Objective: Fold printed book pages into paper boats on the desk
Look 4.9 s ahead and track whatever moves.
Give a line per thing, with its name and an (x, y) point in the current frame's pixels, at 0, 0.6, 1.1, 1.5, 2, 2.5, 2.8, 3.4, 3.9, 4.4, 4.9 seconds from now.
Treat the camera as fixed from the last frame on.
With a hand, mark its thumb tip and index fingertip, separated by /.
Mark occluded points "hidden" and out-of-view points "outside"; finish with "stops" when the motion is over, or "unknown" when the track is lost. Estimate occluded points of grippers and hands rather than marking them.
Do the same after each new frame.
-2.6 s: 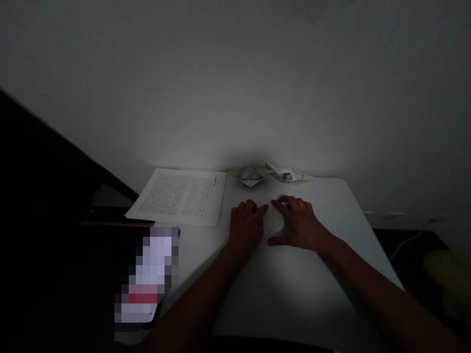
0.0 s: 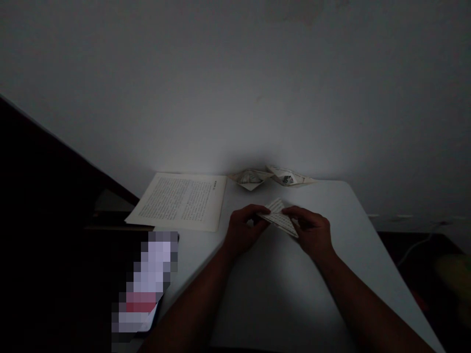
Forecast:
folded printed book page: (279, 218) (280, 216) (274, 225) (274, 224) (273, 225) (274, 226) (274, 227) (274, 228) (273, 228) (272, 227) (270, 231)
left hand: (270, 220)/(269, 214) (268, 219)/(271, 213) (262, 229)/(268, 222) (274, 229)/(270, 214) (280, 232)/(271, 213) (272, 226)/(272, 222) (274, 231)/(272, 219) (273, 230)/(270, 217) (269, 217)/(273, 209) (261, 224)/(264, 222) (257, 223)/(262, 222)
right hand: (286, 221)/(281, 213) (284, 219)/(281, 213) (279, 227)/(274, 218) (276, 231)/(272, 208) (277, 242)/(272, 207) (276, 238)/(272, 208) (277, 238)/(272, 208) (277, 224)/(273, 207) (276, 221)/(272, 206) (278, 217)/(271, 207) (277, 212)/(275, 210)

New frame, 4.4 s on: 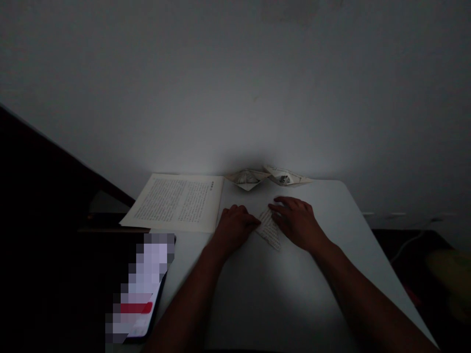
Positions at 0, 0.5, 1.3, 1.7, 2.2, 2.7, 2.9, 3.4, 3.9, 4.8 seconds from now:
left hand: (259, 224)/(261, 222) (255, 223)/(260, 222) (254, 223)/(258, 222) (259, 228)/(257, 222) (263, 234)/(257, 224) (265, 249)/(263, 226) (264, 249)/(263, 226) (253, 226)/(261, 229) (264, 230)/(261, 218) (260, 217)/(263, 217)
right hand: (275, 217)/(269, 207) (274, 212)/(273, 210) (273, 224)/(272, 212) (271, 237)/(270, 211) (269, 247)/(269, 214) (269, 247)/(269, 214) (270, 248)/(269, 214) (271, 248)/(269, 215) (272, 246)/(269, 216) (273, 234)/(270, 225)

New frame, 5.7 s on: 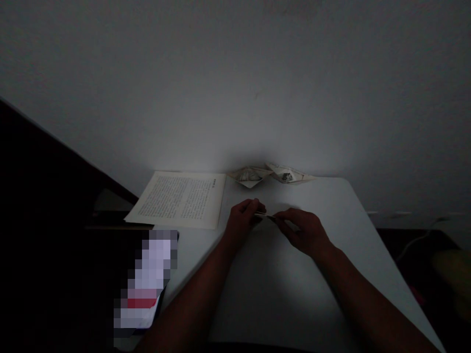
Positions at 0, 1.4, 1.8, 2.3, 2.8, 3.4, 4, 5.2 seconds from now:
folded printed book page: (263, 217) (275, 226) (270, 229) (268, 234) (260, 229) (257, 221) (254, 216) (265, 219)
left hand: (260, 199)/(264, 211) (264, 213)/(269, 204) (258, 208)/(271, 210) (262, 208)/(272, 218) (246, 199)/(260, 214) (237, 195)/(254, 212) (236, 195)/(249, 213) (268, 215)/(268, 212)
right hand: (278, 223)/(273, 219) (271, 240)/(267, 235) (271, 259)/(263, 242) (263, 280)/(262, 248) (259, 262)/(256, 233) (260, 239)/(263, 213) (266, 229)/(260, 220) (279, 217)/(276, 221)

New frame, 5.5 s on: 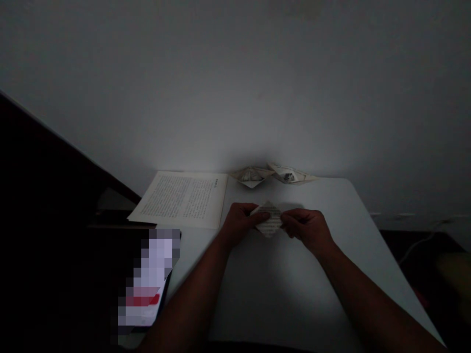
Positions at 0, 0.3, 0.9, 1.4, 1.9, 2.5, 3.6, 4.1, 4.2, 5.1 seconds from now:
left hand: (270, 214)/(271, 215) (270, 212)/(269, 210) (263, 215)/(259, 213) (259, 214)/(258, 210) (259, 213)/(259, 209) (266, 217)/(262, 213) (264, 216)/(267, 216) (263, 221)/(264, 212) (262, 221)/(262, 210) (258, 218)/(257, 216)
right hand: (281, 217)/(279, 220) (284, 216)/(281, 219) (281, 218)/(283, 223) (278, 218)/(280, 219) (278, 220)/(276, 217) (277, 221)/(275, 219) (273, 221)/(264, 204) (275, 230)/(272, 220) (274, 234)/(274, 228) (278, 243)/(270, 227)

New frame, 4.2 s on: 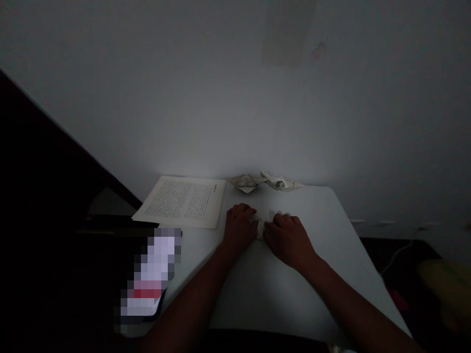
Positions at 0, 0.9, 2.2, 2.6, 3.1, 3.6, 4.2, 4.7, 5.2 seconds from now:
left hand: (256, 222)/(255, 212) (252, 220)/(251, 218) (257, 229)/(253, 221) (250, 222)/(249, 222) (249, 226)/(250, 225) (250, 224)/(251, 224) (251, 223)/(248, 218) (257, 227)/(253, 223) (257, 227)/(255, 225)
right hand: (266, 233)/(265, 228) (269, 241)/(262, 228) (263, 247)/(258, 239) (260, 256)/(252, 245) (265, 248)/(256, 233) (261, 231)/(255, 222) (265, 254)/(257, 243) (275, 247)/(265, 237) (273, 246)/(262, 234)

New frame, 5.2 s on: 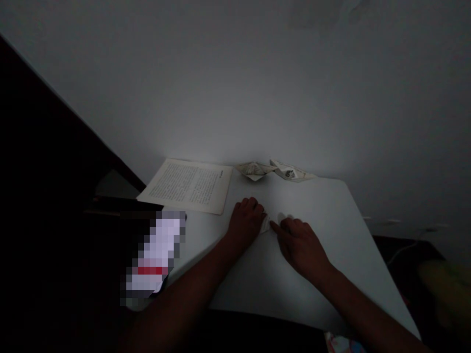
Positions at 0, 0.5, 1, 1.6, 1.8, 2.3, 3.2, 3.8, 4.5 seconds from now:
folded printed book page: (266, 224) (265, 222) (265, 219) (263, 221) (266, 223) (267, 219) (270, 213) (266, 209) (271, 218)
left hand: (264, 215)/(261, 213) (261, 212)/(260, 213) (261, 210)/(263, 204) (264, 214)/(263, 205) (267, 214)/(265, 208) (268, 207)/(268, 204) (267, 205)/(263, 194) (257, 198)/(262, 201) (270, 207)/(268, 212)
right hand: (280, 235)/(269, 223) (278, 224)/(265, 212) (274, 217)/(261, 205) (268, 217)/(264, 207) (270, 216)/(266, 209) (272, 213)/(274, 202) (274, 209)/(274, 196) (273, 216)/(270, 208) (276, 208)/(273, 214)

